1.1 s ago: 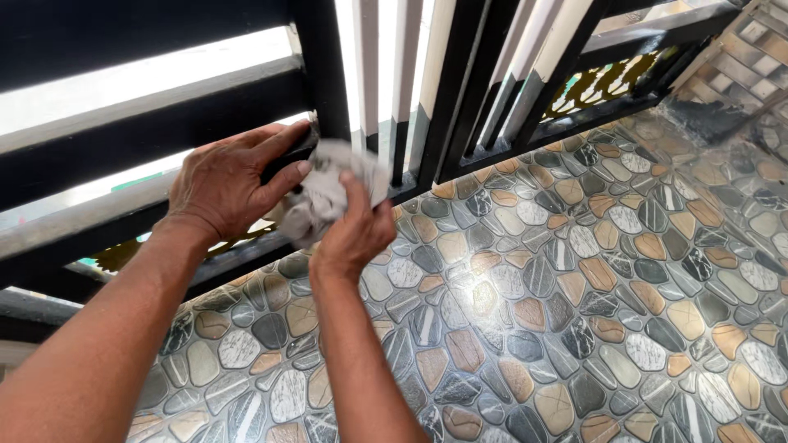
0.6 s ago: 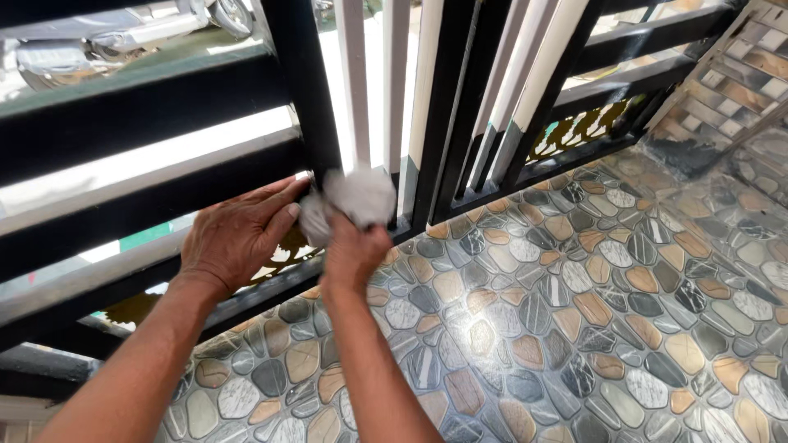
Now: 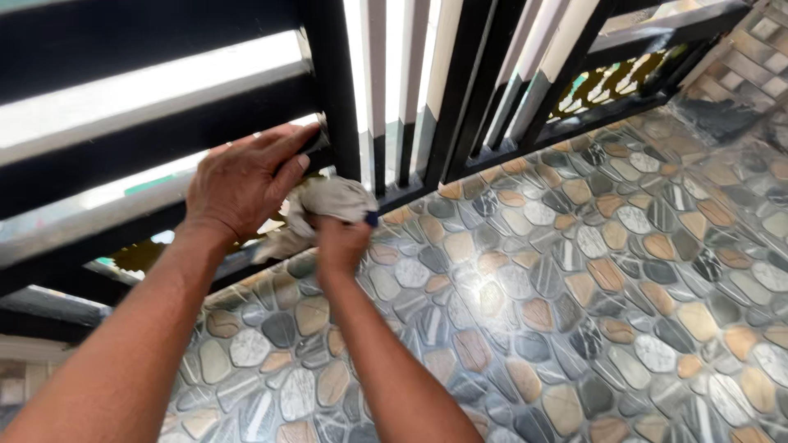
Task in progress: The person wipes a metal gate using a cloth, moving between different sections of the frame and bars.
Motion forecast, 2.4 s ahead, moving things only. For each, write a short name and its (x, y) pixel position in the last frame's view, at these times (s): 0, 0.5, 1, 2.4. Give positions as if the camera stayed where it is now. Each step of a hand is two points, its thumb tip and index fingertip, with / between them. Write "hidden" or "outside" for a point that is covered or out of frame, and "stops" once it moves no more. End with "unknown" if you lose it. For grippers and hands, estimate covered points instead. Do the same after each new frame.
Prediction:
crumpled light gray cloth: (324, 207) (403, 210) (378, 214) (349, 52)
left hand: (307, 162)/(312, 129) (303, 163)/(310, 129) (317, 165)/(322, 135) (292, 168)/(295, 143)
right hand: (329, 211)/(336, 219) (400, 207)/(416, 196) (372, 215)/(382, 221) (295, 107)/(307, 78)

